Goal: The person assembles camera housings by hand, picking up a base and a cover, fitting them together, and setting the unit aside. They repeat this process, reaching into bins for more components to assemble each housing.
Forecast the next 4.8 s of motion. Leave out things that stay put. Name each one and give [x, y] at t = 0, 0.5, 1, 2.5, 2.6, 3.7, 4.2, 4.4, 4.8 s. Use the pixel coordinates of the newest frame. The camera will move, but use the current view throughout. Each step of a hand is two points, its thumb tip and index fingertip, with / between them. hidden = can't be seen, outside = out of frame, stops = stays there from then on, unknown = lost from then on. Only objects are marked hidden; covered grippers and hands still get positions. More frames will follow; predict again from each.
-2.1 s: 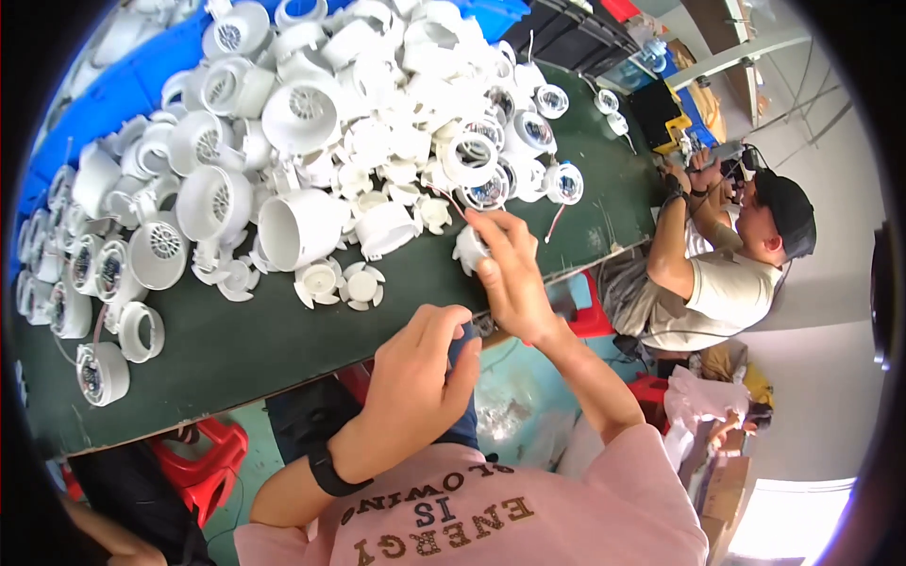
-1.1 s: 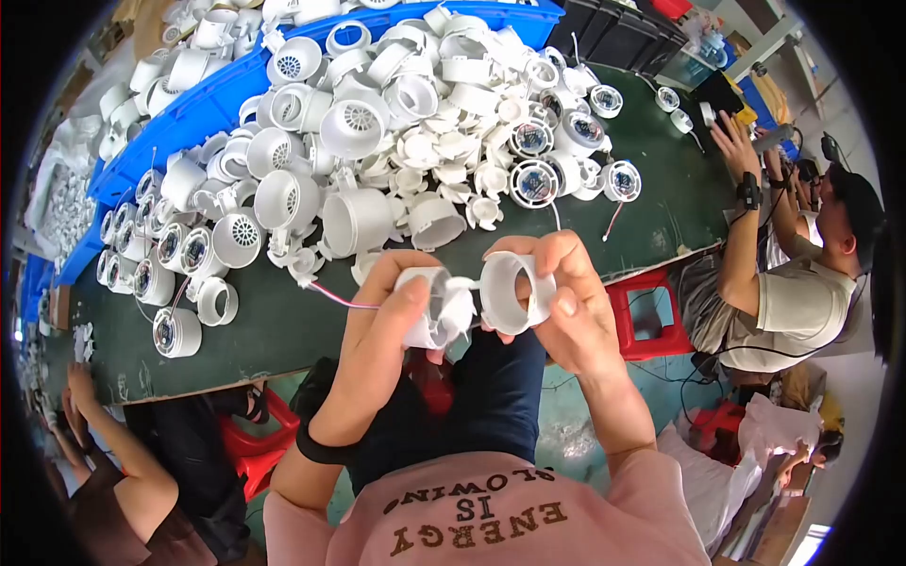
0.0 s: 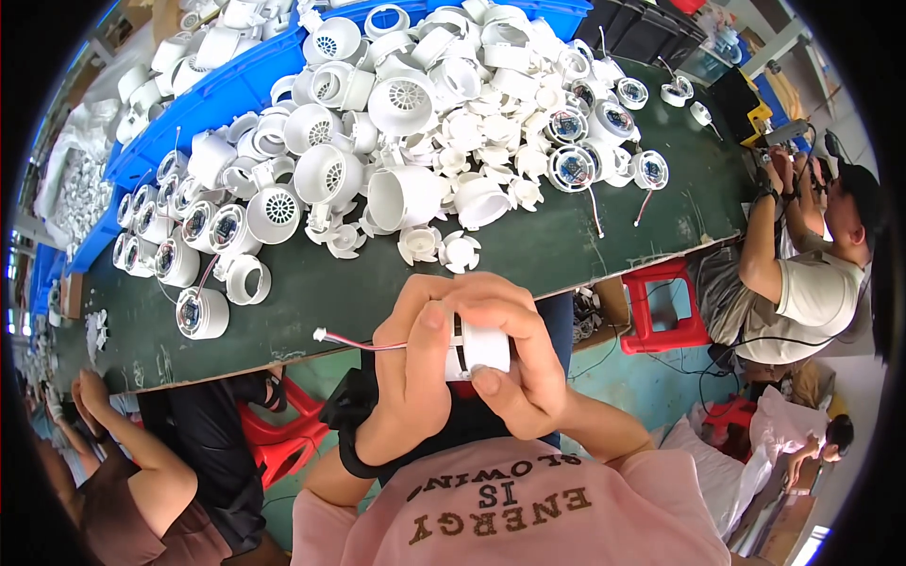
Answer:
white motor base with circuit board and wire: [453, 348] [455, 360] [421, 275] [448, 353] [447, 355] [322, 335] [229, 307] [217, 288] [211, 294]
white plastic sleeve ring: [486, 348] [487, 359] [445, 275] hidden hidden hidden hidden hidden hidden
white outer housing with grille: [402, 102] [402, 102] [402, 102] [405, 350] [405, 354] [311, 335] [233, 307] [227, 288] [224, 294]
white motor base with circuit board and wire: [597, 160] [597, 160] [597, 160] [597, 160] [597, 160] [597, 160] [597, 160] [602, 158] [608, 178]
left hand: [431, 310]/[463, 305] [430, 329]/[466, 321] [418, 252]/[422, 242] [369, 310]/[406, 296] [376, 328]/[402, 301] [302, 335]/[284, 328] [243, 298]/[223, 261] [237, 286]/[211, 248] [448, 330]/[454, 287]
right hand: [470, 372]/[460, 318] [483, 390]/[465, 319] [447, 324]/[456, 230] [441, 397]/[440, 312] [441, 402]/[438, 310] [443, 389]/[435, 327] [625, 215]/[618, 172] [610, 178]/[594, 131] [602, 192]/[612, 138]

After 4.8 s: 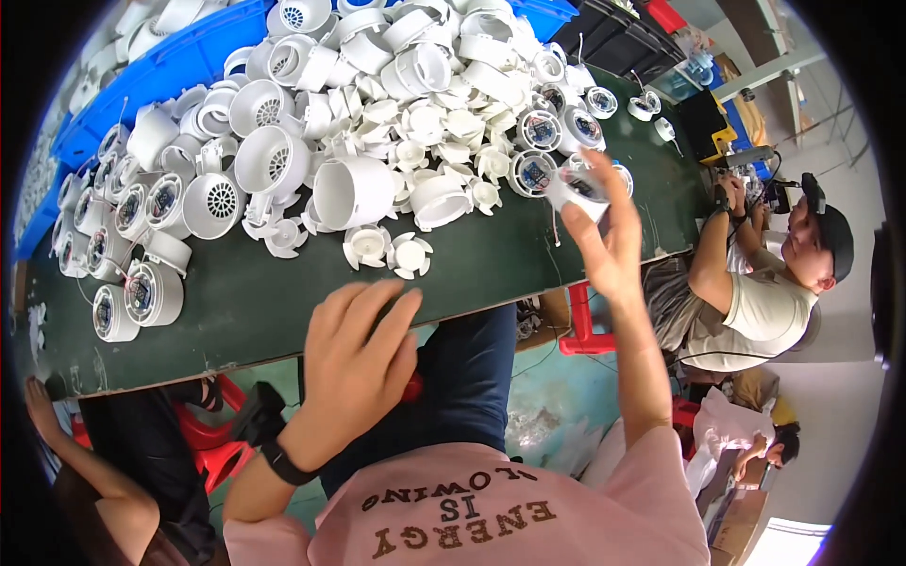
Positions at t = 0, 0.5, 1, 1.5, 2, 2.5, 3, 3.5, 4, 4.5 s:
white motor base with circuit board and wire: [578, 191] [520, 221] [514, 222] [507, 218] [416, 356] [370, 330] [367, 329] [386, 350] [371, 333] [506, 277]
white plastic sleeve ring: [440, 202] [440, 202] [440, 202] [440, 202] [440, 202] [479, 212] [414, 323] [428, 346] [399, 332] [474, 256]
small white fan blade: hidden [492, 228] [494, 233] [490, 223] [415, 392] [399, 342] hidden hidden hidden hidden
left hand: [398, 339]/[408, 296] [420, 275]/[420, 250] [417, 263]/[402, 267] [416, 275]/[406, 270] [395, 343]/[421, 319] [364, 315]/[386, 287] [360, 300]/[385, 285] [382, 336]/[394, 302] [364, 318]/[376, 284] [346, 221]/[306, 148]
right hand: [570, 204]/[586, 151] [522, 235]/[531, 185] [516, 239]/[526, 192] [513, 237]/[518, 187] [469, 233]/[466, 180] [473, 238]/[479, 225] [411, 356]/[414, 273] [424, 385]/[423, 284] [397, 382]/[408, 285] [494, 286]/[496, 219]

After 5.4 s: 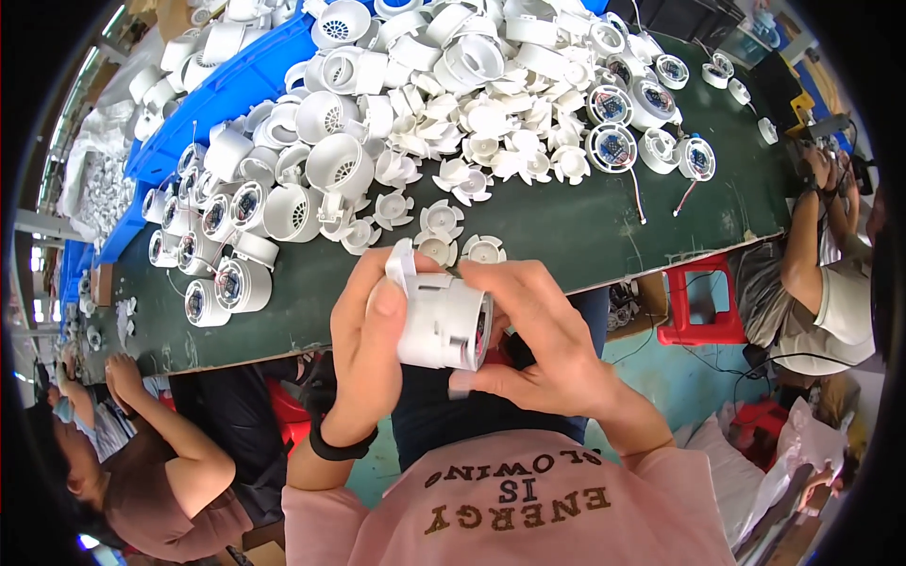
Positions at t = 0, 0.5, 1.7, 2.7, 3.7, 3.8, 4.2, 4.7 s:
white motor base with circuit board and wire: [474, 328] [450, 356] [253, 321] [238, 312] stops
white outer housing with grille: [429, 320] [414, 356] [251, 318] [251, 311] stops
white motor base with circuit board and wire: [612, 147] [612, 147] [616, 151] [613, 203] [540, 242] [478, 307] [433, 322] [440, 309]
white plastic sleeve ring: hidden hidden hidden hidden hidden hidden [544, 70] [571, 174]
small white fan blade: hidden hidden hidden [594, 214] [521, 278] [511, 286] [467, 323] [466, 305]
left hand: [397, 303]/[428, 258] [394, 374]/[408, 306] [247, 304]/[249, 297] [357, 305]/[352, 296] [466, 346]/[418, 280] [511, 353]/[444, 253] [455, 319]/[461, 282] [404, 261]/[468, 268]
right hand: [458, 381]/[464, 277] [440, 422]/[447, 292] [615, 161]/[614, 121] [628, 202]/[619, 163] [534, 275]/[550, 175] [475, 352]/[470, 232] [544, 66]/[561, 72] [582, 167]/[573, 147]

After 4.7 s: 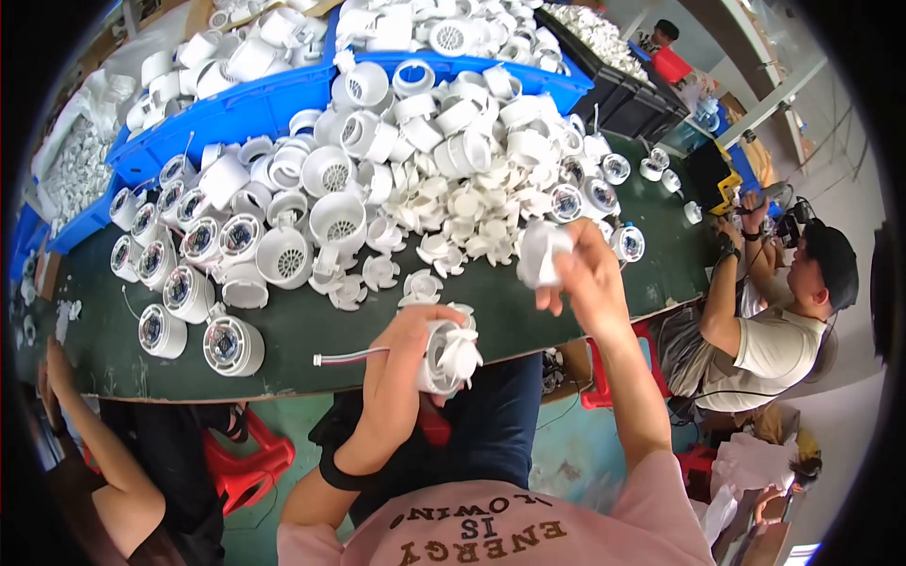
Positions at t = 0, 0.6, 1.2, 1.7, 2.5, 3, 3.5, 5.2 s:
white motor base with circuit board and wire: [436, 357] [445, 363] [420, 355] [479, 352] [474, 368] [444, 406] [373, 377] [176, 326]
white plastic sleeve ring: [544, 255] [469, 362] [443, 352] [435, 356] hidden hidden hidden hidden
white outer housing with grille: [337, 222] [337, 222] [337, 222] [341, 216] [423, 376] [407, 409] [367, 361] [190, 331]
white motor base with circuit board and wire: [603, 238] [603, 238] [603, 238] [603, 238] [603, 238] [603, 238] [603, 238] [515, 292]
left hand: [417, 312]/[457, 324] [428, 342]/[441, 328] [430, 333]/[428, 311] [353, 240]/[308, 198] [419, 401]/[398, 323] [424, 433]/[399, 366] [376, 388]/[334, 326] [410, 357]/[401, 319]
right hand: [557, 251]/[544, 234] [462, 388]/[463, 321] [451, 399]/[463, 317] [456, 368]/[448, 316] [458, 426]/[454, 332] [441, 467]/[431, 373] [476, 394]/[474, 324] [526, 309]/[527, 265]

